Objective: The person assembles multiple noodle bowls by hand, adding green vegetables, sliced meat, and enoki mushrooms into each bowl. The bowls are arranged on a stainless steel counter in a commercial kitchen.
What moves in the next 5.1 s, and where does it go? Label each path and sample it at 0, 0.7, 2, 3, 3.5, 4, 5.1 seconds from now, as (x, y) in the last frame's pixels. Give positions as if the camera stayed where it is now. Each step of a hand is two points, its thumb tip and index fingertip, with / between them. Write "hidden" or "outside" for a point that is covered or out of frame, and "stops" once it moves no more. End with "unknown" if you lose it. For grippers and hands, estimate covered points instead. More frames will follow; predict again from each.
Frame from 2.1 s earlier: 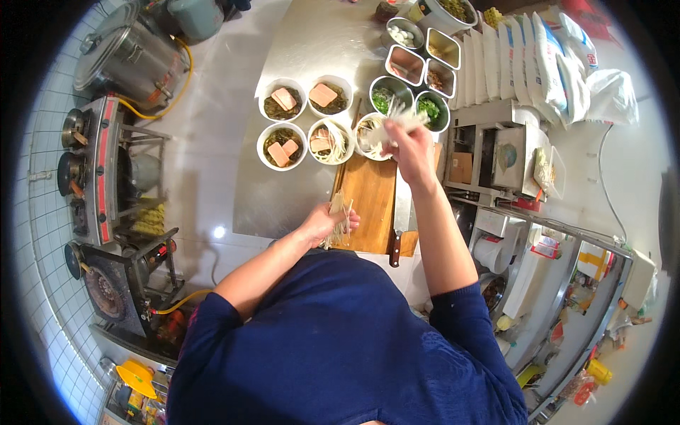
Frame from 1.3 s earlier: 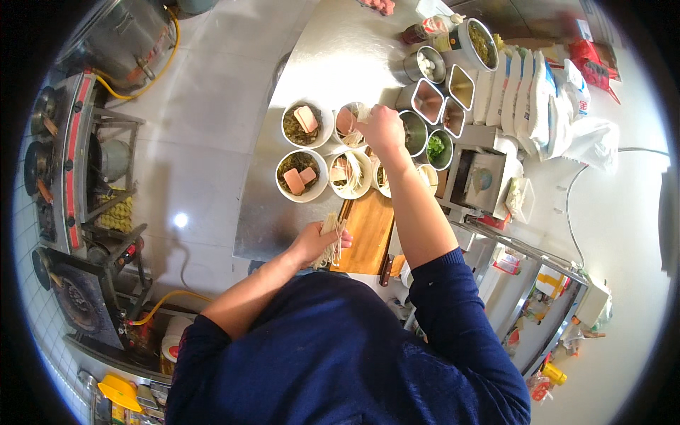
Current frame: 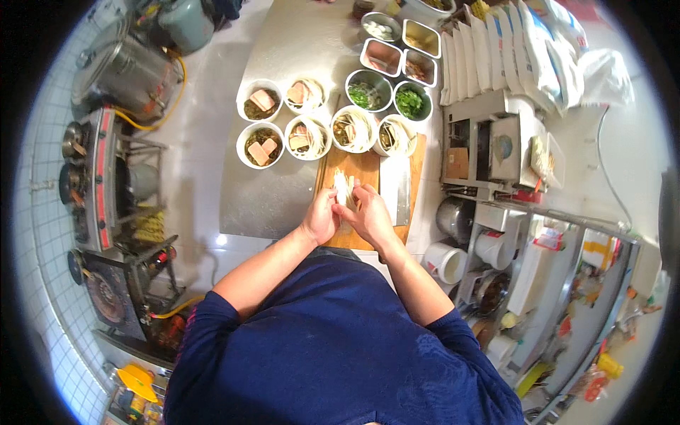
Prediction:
bunch of pale noodle-like strips: (343, 189) (356, 209) (376, 203) (366, 188) (367, 186) (375, 172) (264, 104)
small bunch of pale noodle-like strips: hidden hidden (347, 197) (348, 196) (352, 195) (329, 203) (341, 214)
left hand: (335, 187)/(356, 183) (342, 196)/(350, 194) (352, 193)/(358, 189) (357, 191)/(362, 188) (355, 190)/(362, 196) (331, 189)/(343, 196) (342, 206)/(350, 212)
right hand: (341, 201)/(351, 197) (371, 210)/(373, 215) (373, 205)/(371, 204) (362, 199)/(366, 196) (358, 193)/(360, 191) (367, 174)/(366, 176) (276, 100)/(286, 91)

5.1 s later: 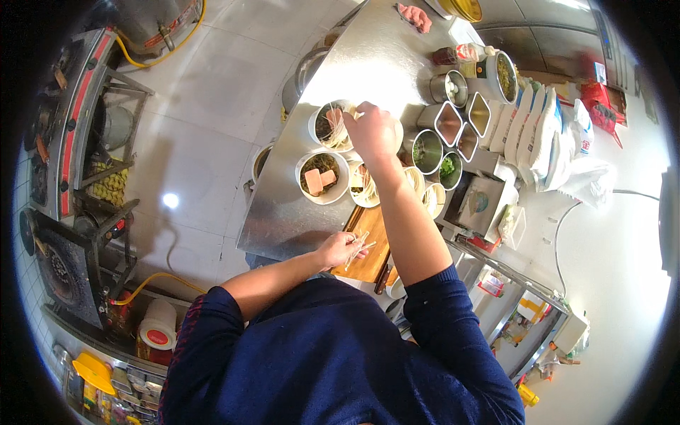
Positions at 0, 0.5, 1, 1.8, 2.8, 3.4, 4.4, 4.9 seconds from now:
small bunch of pale noodle-like strips: (357, 248) (358, 241) (366, 235) (365, 167) (362, 173) hidden hidden hidden
cleaver with wooden handle: (382, 276) (382, 276) (382, 276) (382, 276) (382, 276) (382, 276) (382, 276) (410, 253)
left hand: (361, 241)/(364, 247) (362, 240)/(367, 238) (370, 233)/(379, 229) (368, 164)/(366, 155) (364, 186)/(356, 177) (308, 249)/(303, 238) (366, 266)/(370, 252) (368, 265)/(353, 263)
right hand: (346, 123)/(356, 117) (379, 131)/(373, 126) (373, 235)/(375, 234) (402, 254)/(396, 258) (426, 206)/(420, 208) (327, 114)/(338, 113) (393, 301)/(394, 297) (414, 307)/(414, 304)

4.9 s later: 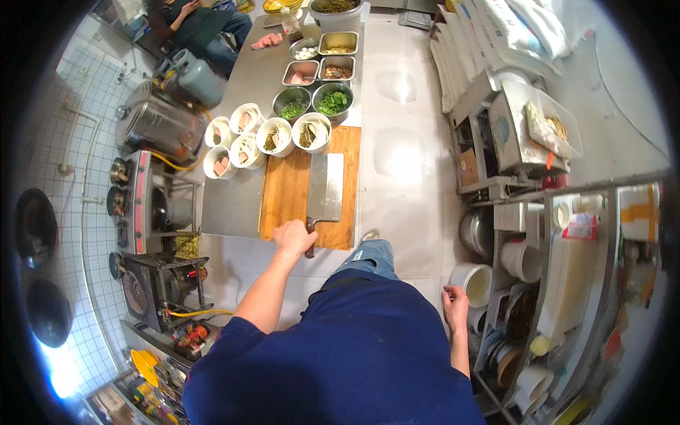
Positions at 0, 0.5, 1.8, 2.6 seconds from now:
cleaver with wooden handle: (324, 193) (336, 161) hidden hidden
left hand: (316, 234)/(301, 235) (456, 149)/(456, 130) outside outside
right hand: (444, 293)/(445, 288) (489, 223)/(490, 218) (460, 25)/(460, 26) outside

